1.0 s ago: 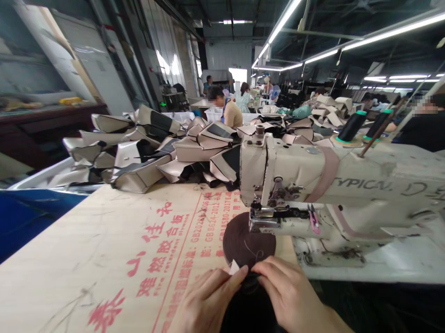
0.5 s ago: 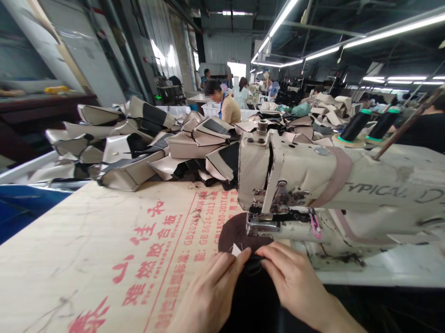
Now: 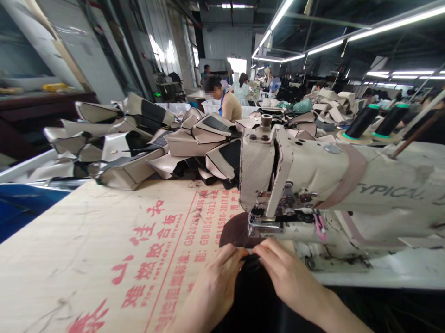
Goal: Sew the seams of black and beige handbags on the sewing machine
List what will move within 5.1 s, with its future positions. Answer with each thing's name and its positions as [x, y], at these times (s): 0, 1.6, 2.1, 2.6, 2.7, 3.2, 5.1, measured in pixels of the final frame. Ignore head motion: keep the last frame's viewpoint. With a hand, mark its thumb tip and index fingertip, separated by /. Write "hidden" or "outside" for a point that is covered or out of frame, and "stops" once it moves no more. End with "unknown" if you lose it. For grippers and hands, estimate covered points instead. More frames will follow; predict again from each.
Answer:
black and beige handbag: [252, 296] [214, 262] [163, 268] [166, 270] [168, 266] [174, 253] [173, 262]
right hand: [263, 262]/[253, 263] [251, 228]/[243, 234] [251, 228]/[245, 233] [250, 234]/[245, 234] [249, 234]/[245, 234] [252, 227]/[244, 233] [407, 250]/[409, 233]

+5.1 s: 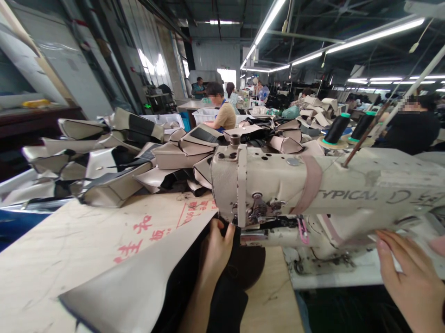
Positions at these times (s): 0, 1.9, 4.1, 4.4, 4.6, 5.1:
black and beige handbag: [156, 282] hidden [222, 276] [220, 277] [219, 277] [155, 305]
right hand: [379, 249]/[379, 232] [371, 255]/[382, 235] unknown

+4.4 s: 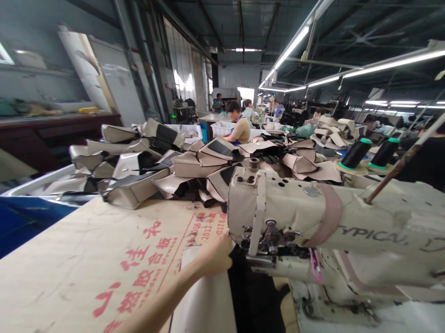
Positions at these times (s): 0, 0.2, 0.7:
black and beige handbag: [225, 301] [223, 301] [158, 321]

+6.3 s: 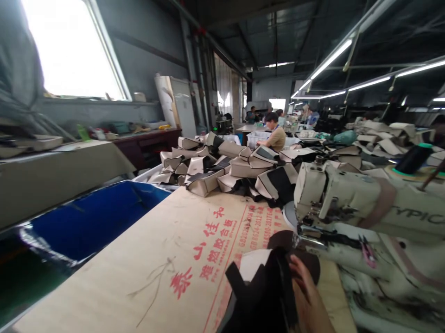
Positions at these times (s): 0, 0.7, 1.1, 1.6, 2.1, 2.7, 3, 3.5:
black and beige handbag: [261, 296] [269, 279] [298, 268] [302, 264] [304, 264] [297, 268] [296, 272] [294, 271]
right hand: [290, 280]/[292, 261] [291, 270]/[277, 246] [313, 249]/[303, 237] [310, 249]/[306, 240] [313, 254]/[317, 263] [317, 249]/[311, 248] [318, 248]/[313, 248] [314, 249]/[310, 250]

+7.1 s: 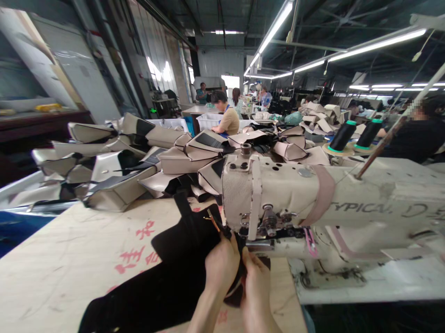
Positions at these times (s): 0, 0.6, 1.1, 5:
black and beige handbag: [174, 273] [177, 269] [177, 272] [181, 246]
left hand: [231, 238]/[229, 241] [229, 236]/[226, 231] [231, 235]/[228, 235] [237, 254]/[232, 238]
right hand: [245, 246]/[237, 253] [403, 264]/[411, 248] [388, 281]/[396, 260] unknown

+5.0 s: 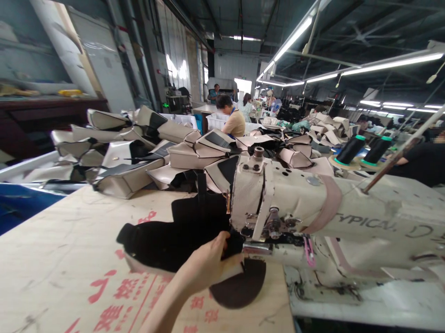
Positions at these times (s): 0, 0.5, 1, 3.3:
black and beige handbag: [184, 239] [135, 239] [127, 309] outside
left hand: [237, 254]/[232, 237] [157, 269]/[174, 244] [146, 318]/[166, 283] outside/[199, 315]

